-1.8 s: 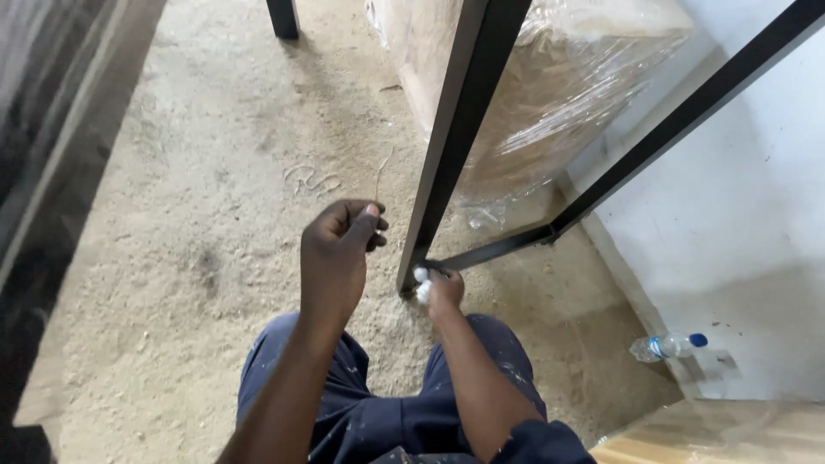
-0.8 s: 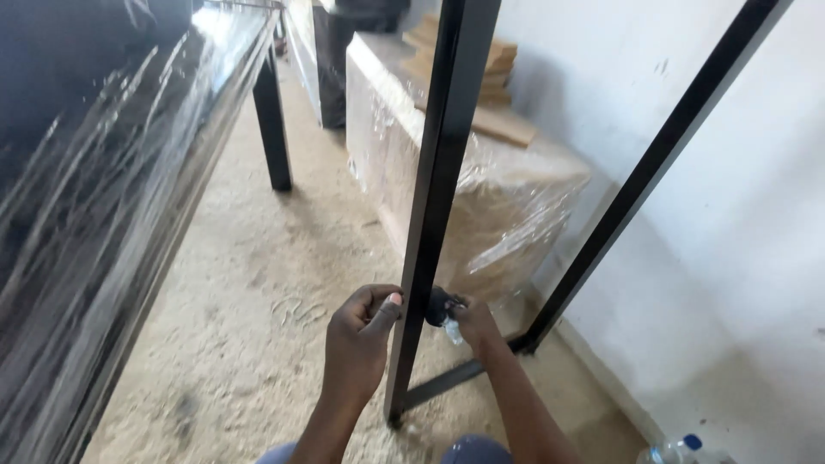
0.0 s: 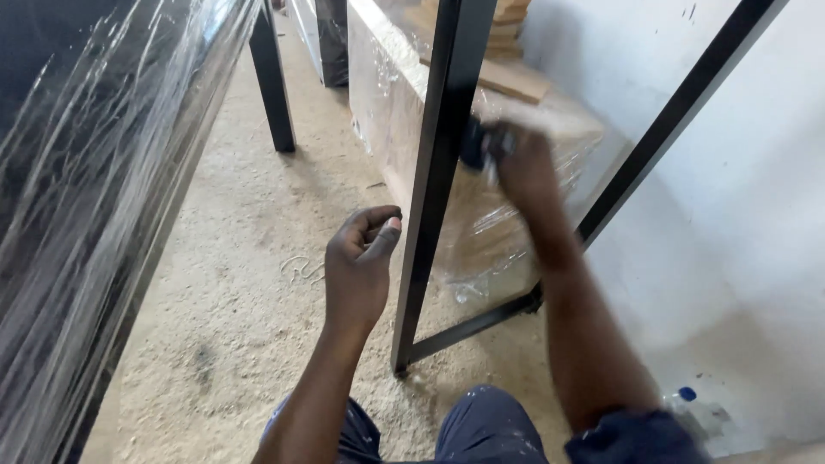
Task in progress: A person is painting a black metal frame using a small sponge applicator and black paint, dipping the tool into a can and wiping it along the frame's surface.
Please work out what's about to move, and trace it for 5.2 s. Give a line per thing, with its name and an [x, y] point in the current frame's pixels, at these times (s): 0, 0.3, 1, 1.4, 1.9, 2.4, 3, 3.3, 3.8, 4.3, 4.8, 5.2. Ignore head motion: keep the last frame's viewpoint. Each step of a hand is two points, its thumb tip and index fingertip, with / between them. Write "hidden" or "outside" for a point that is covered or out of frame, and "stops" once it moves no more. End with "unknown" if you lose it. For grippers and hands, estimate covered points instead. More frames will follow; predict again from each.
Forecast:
black paint-soaked sponge applicator: [478, 144] [441, 295] outside outside outside [549, 223] [651, 431] outside outside outside outside outside
purple can of black paint: hidden hidden outside outside outside [414, 222] [592, 379] [564, 427] [535, 459] [541, 452] stops
right hand: [485, 145]/[484, 133] [452, 290]/[444, 290] outside outside outside [535, 223]/[496, 194] [650, 422]/[636, 406] outside/[608, 456] outside [587, 457]/outside [577, 454]/[568, 450] outside/[550, 462]

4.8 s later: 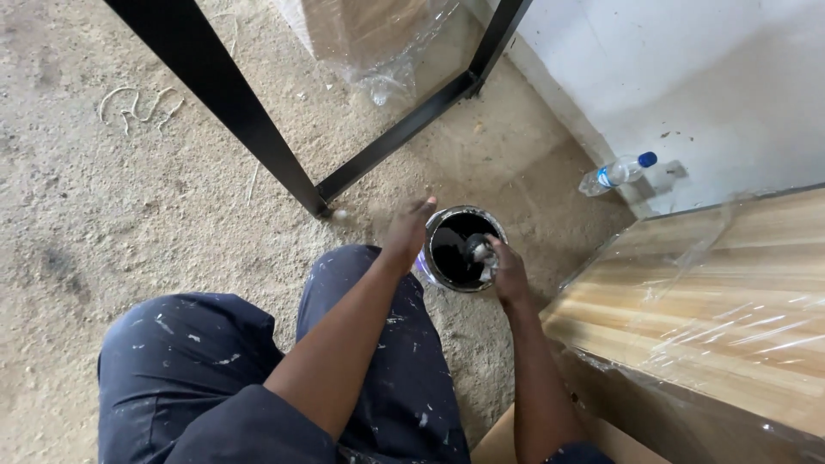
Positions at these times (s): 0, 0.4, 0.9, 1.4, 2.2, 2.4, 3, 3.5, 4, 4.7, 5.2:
black paint-soaked sponge applicator: [480, 251] [463, 259] [450, 255] [447, 257] [455, 256] [458, 261] [453, 257] [455, 255] [454, 255] [464, 261] [465, 263]
purple can of black paint: [460, 250] [460, 250] [460, 251] [459, 254] [460, 252] [460, 253] [462, 252] [465, 254] [466, 254] [469, 252] [436, 241]
left hand: [437, 194]/[433, 200] [443, 209]/[436, 226] [447, 225]/[439, 239] [444, 220]/[439, 241] [438, 215]/[435, 229] [437, 214]/[434, 230] [439, 213]/[435, 228] [442, 214]/[435, 232] [442, 214]/[435, 233] [442, 209]/[438, 235] [422, 200]/[432, 233]
right hand: [492, 240]/[487, 232] [459, 255]/[469, 247] [454, 252]/[453, 249] [457, 251]/[459, 259] [454, 242]/[452, 251] [454, 247]/[455, 253] [443, 246]/[448, 249] [463, 256]/[466, 256] [454, 241]/[455, 251] [453, 247]/[458, 248] [465, 250]/[463, 257]

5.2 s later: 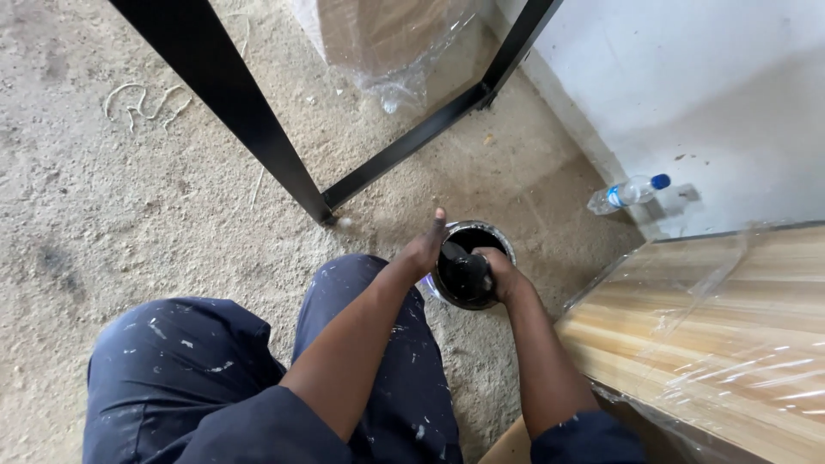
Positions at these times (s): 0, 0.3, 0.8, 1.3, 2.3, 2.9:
black paint-soaked sponge applicator: [469, 269] [466, 231] [322, 220] [177, 172] [12, 138] [138, 151]
left hand: [439, 204]/[442, 238] [386, 217]/[403, 204] [327, 257]/[324, 220] [189, 196]/[190, 175] outside/[1, 84] [123, 158]/[134, 133]
right hand: [471, 257]/[467, 263] [475, 225]/[467, 227] [338, 236]/[332, 213] [249, 207]/[263, 201] [263, 180]/[259, 182] [257, 181]/[257, 180]

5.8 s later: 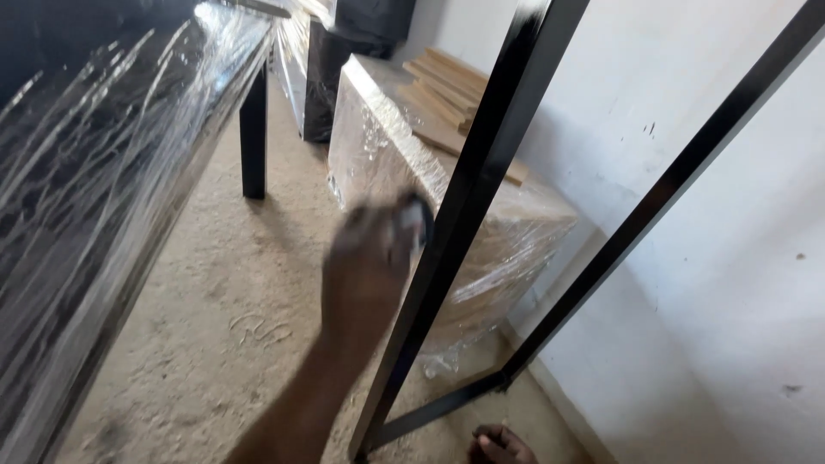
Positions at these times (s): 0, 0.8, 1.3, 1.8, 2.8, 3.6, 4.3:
black paint-soaked sponge applicator: [414, 226] [399, 262] [369, 402] outside [391, 443] [383, 355] hidden
left hand: [412, 224]/[405, 213] [393, 264]/[388, 249] [370, 393]/[370, 391] outside [330, 448]/[323, 436] [317, 439]/[309, 432] [302, 436]/[297, 434]
right hand: [488, 444]/[479, 435] [474, 461]/[469, 450] outside outside [393, 448]/[399, 448] [390, 377]/[388, 370] [413, 371]/[416, 382]

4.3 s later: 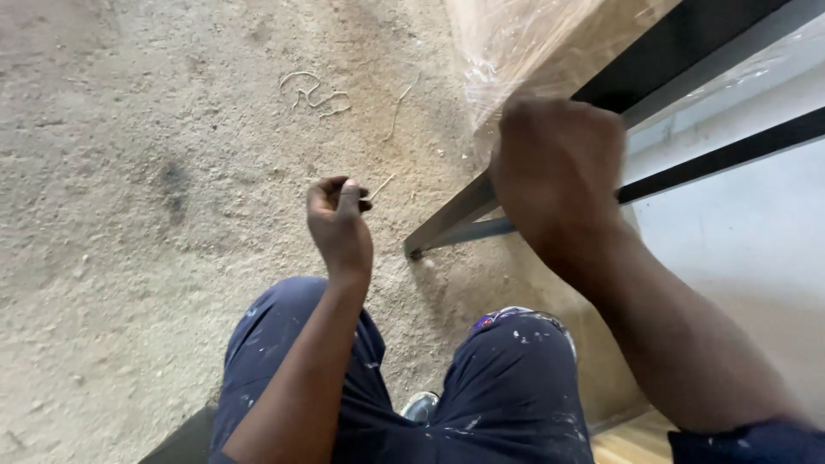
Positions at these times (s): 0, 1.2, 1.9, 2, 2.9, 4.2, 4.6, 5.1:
black paint-soaked sponge applicator: hidden [643, 92] [434, 237] [422, 249] [562, 326] [520, 343] [519, 344] [588, 318]
left hand: [350, 183]/[343, 180] [380, 181]/[393, 192] [372, 183]/[380, 193] [375, 184]/[384, 196] [576, 244]/[564, 249] [560, 266]/[556, 278] [559, 268]/[554, 278] [542, 323]/[544, 318]
right hand: [526, 137]/[525, 154] [604, 93]/[654, 54] [430, 239]/[437, 239] [425, 247]/[432, 250] [567, 331]/[570, 319] [528, 333]/[526, 339] [526, 335]/[524, 342] [600, 310]/[587, 301]

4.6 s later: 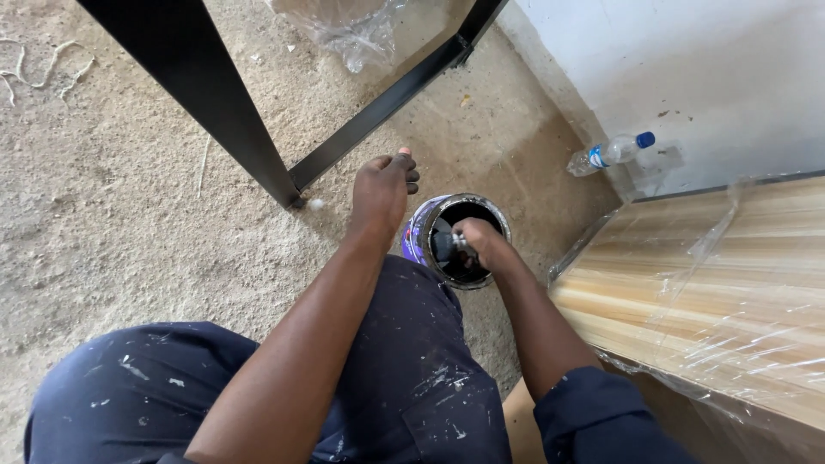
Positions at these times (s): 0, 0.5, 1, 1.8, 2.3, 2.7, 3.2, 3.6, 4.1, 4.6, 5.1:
black paint-soaked sponge applicator: [447, 241] [464, 201] [277, 235] [261, 211] [209, 168] [268, 209] [143, 156] [194, 142] [260, 180] [253, 204] [295, 208]
left hand: [406, 152]/[414, 166] [391, 249]/[402, 234] [287, 268]/[256, 235] [256, 222]/[255, 205] [200, 182]/[202, 155] [266, 218]/[271, 207] [133, 166]/[136, 141] [195, 126]/[214, 124] [258, 177]/[264, 189] [242, 200]/[260, 196] [280, 207]/[287, 200]
right hand: [451, 228]/[453, 236] [471, 186]/[457, 178] [280, 224]/[288, 219] [278, 294]/[277, 267] [263, 307]/[264, 277] [276, 300]/[276, 272] [280, 294]/[280, 269] [276, 294]/[274, 268] [262, 300]/[260, 269] stops

